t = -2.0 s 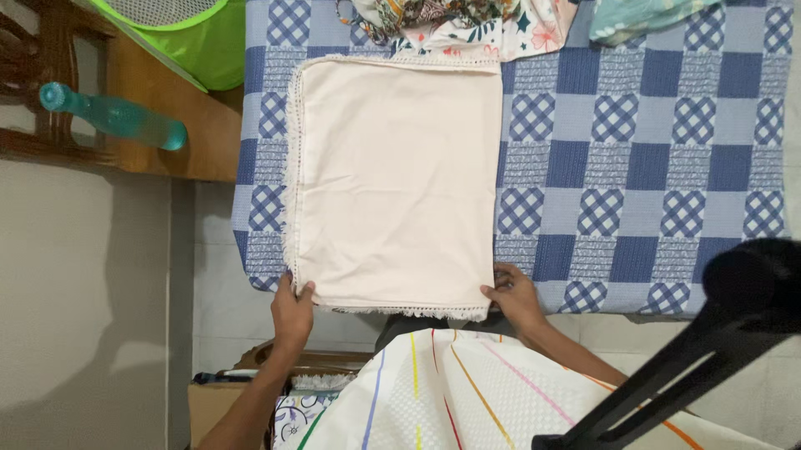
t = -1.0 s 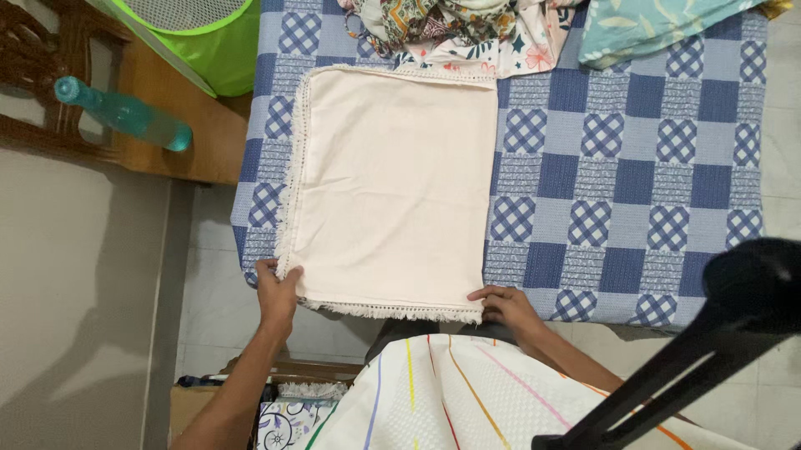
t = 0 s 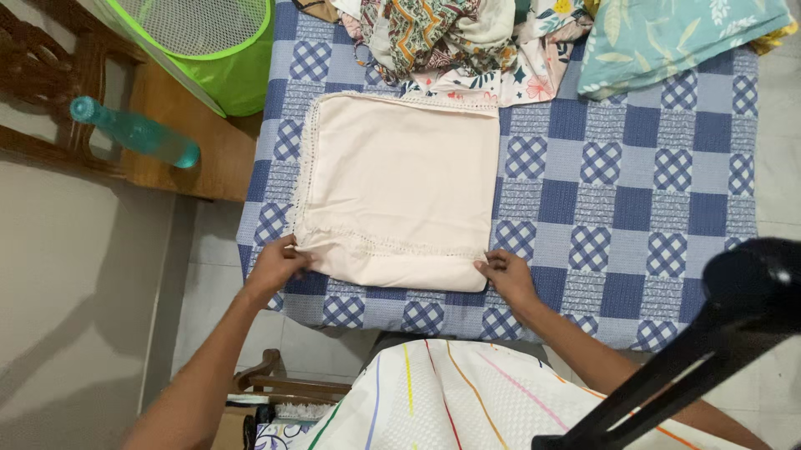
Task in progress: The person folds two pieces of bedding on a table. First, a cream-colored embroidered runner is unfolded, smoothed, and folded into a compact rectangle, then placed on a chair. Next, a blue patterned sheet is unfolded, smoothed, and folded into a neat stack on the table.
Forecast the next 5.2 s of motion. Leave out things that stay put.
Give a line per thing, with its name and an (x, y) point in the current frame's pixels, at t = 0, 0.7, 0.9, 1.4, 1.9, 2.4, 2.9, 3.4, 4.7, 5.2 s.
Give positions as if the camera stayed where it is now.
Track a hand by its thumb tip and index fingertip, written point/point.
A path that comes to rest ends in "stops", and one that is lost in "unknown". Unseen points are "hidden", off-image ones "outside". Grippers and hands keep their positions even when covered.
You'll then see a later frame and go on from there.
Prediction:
cream fringed runner: (397, 194) (391, 172) (390, 168) (390, 158) (390, 146) (389, 139) (390, 130) (396, 119) (403, 93) (406, 96)
left hand: (313, 258)/(313, 250) (306, 203)/(291, 204) (302, 189)/(292, 193) (303, 163)/(293, 174) (302, 141)/(301, 147) (303, 120)/(299, 133) (305, 93)/(307, 99) (309, 70)/(303, 76) (416, 127)/(410, 99) (418, 137)/(410, 100)
right hand: (476, 263)/(483, 260) (478, 212)/(484, 210) (479, 199)/(482, 199) (480, 178)/(484, 182) (483, 150)/(486, 155) (482, 128)/(484, 132) (486, 104)/(488, 108) (490, 84)/(494, 86) (425, 122)/(427, 102) (413, 133)/(420, 102)

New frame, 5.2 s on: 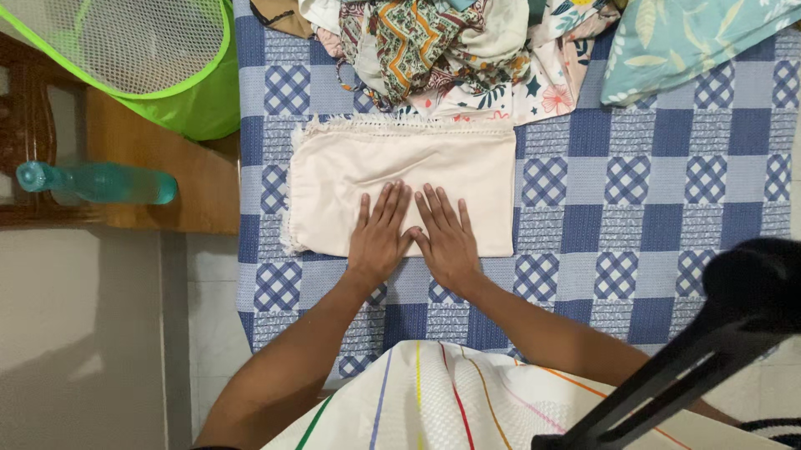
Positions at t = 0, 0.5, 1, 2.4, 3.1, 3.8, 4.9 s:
cream fringed runner: (402, 186) (405, 186) (394, 200) (434, 319) (431, 314) (444, 309) (436, 305)
left hand: (418, 230)/(406, 189) (368, 220)/(349, 180) (317, 233)/(267, 219) (355, 381)/(335, 365) (417, 324)/(414, 290) (411, 306)/(385, 267) (351, 346)/(320, 347)
right hand: (412, 231)/(418, 194) (449, 228)/(466, 190) (481, 233)/(514, 215) (540, 353)/(552, 342) (421, 329)/(418, 288) (466, 300)/(478, 256) (522, 323)/(547, 319)

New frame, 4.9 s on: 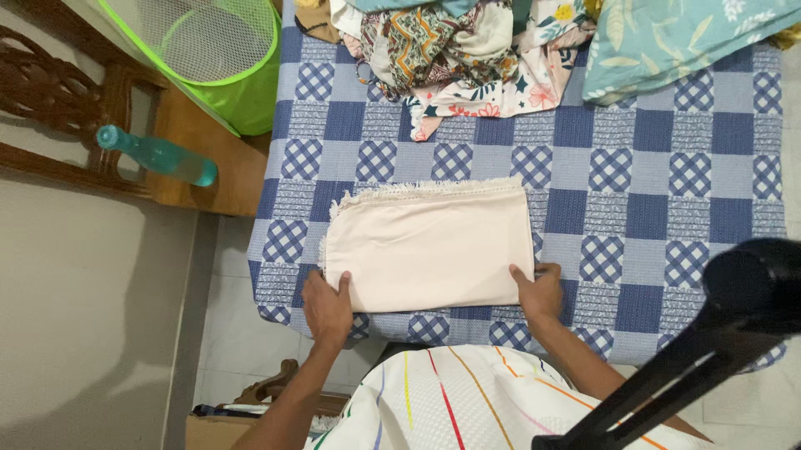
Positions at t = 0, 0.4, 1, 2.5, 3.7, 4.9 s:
cream fringed runner: (429, 246) (429, 245) (427, 243) (392, 251) (386, 250) (393, 253)
left hand: (348, 274)/(321, 275) (353, 274)/(345, 270) (348, 278)/(323, 271) (344, 237)/(340, 228) (407, 306)/(377, 270) (397, 300)/(372, 270)
right hand: (512, 271)/(539, 271) (516, 262)/(516, 246) (501, 248)/(512, 211) (450, 302)/(424, 269) (415, 294)/(403, 261) (382, 269)/(367, 230)

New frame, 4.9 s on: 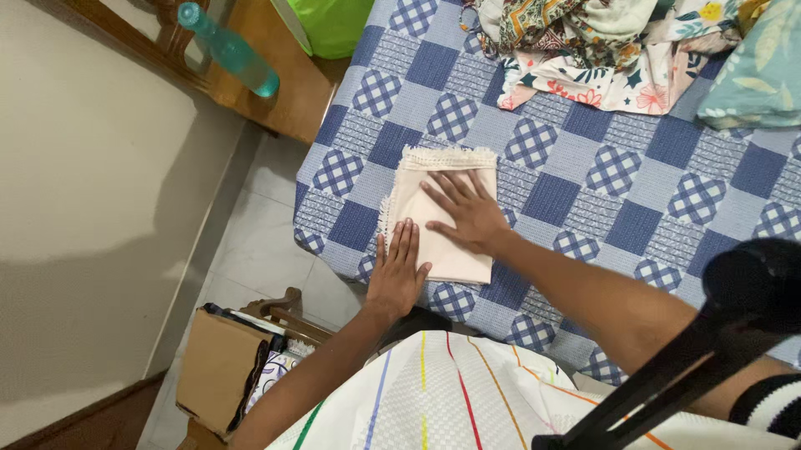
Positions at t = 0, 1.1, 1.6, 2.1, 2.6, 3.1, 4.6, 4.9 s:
cream fringed runner: (442, 215) (450, 214) (445, 210) (444, 204) (441, 206) (444, 211) outside outside
left hand: (429, 263)/(414, 226) (443, 189)/(426, 152) (443, 201)/(431, 162) (440, 215)/(433, 179) (414, 216)/(381, 191) (420, 208)/(392, 201) outside outside
right hand: (427, 227)/(423, 184) (446, 197)/(458, 159) (442, 204)/(449, 169) (443, 224)/(446, 189) (477, 198)/(509, 184) (470, 207)/(478, 197) outside/(338, 449) (332, 439)/(329, 417)

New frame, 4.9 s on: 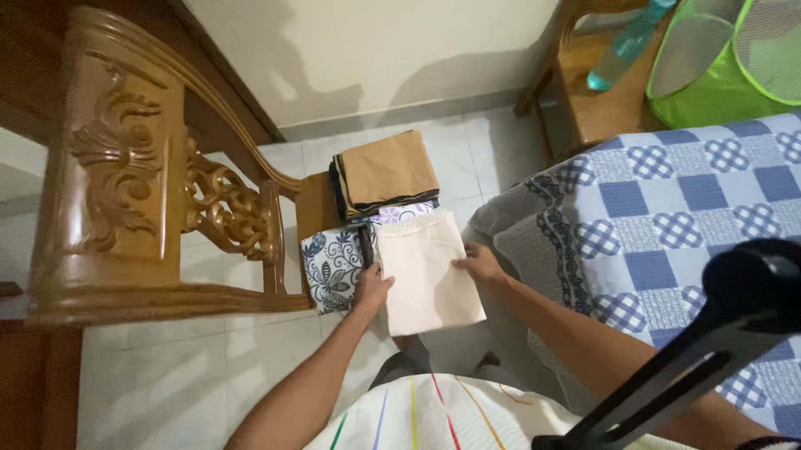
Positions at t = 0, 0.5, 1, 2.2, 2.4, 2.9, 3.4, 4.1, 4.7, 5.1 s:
cream fringed runner: (425, 273) (415, 234) (420, 235) hidden hidden hidden hidden hidden hidden hidden
left hand: (391, 277)/(381, 262) (385, 247)/(370, 235) (398, 274)/(401, 259) (639, 322)/(639, 319) (677, 343)/(674, 339) outside/(796, 303) outside outside outside outside
right hand: (454, 261)/(456, 251) (441, 236)/(460, 215) (427, 282)/(419, 269) (727, 405)/(708, 389) (756, 427)/(738, 407) outside outside outside outside outside

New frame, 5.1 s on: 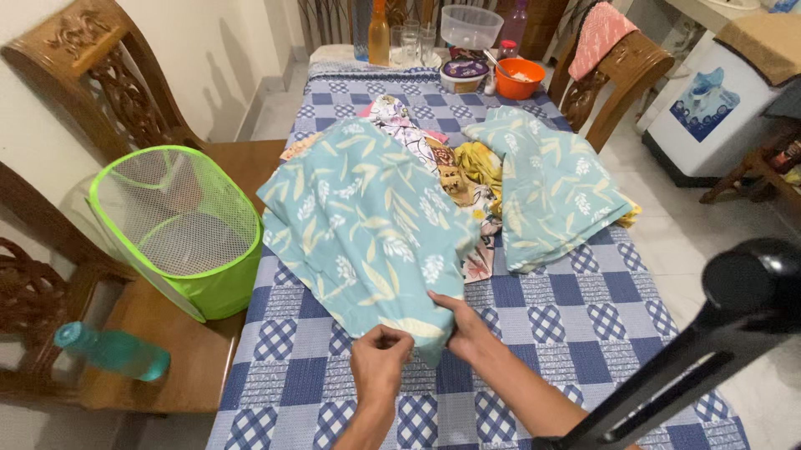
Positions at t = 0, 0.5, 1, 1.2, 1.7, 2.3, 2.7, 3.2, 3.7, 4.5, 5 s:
blue leaf-patterned sheet: (369, 231) (415, 292) (458, 341) (458, 350) (434, 410) (437, 408) (482, 397) (464, 400) (460, 391) (489, 406) (479, 399)
left hand: (411, 340)/(410, 342) (389, 358)/(399, 381) (367, 352)/(371, 350) (349, 372)/(349, 366) outside outside outside outside outside outside outside
right hand: (432, 293)/(426, 295) (570, 373)/(549, 371) (664, 444)/(632, 448) outside outside (631, 380)/(617, 364) (678, 325)/(664, 290) (630, 408)/(655, 408) outside outside outside

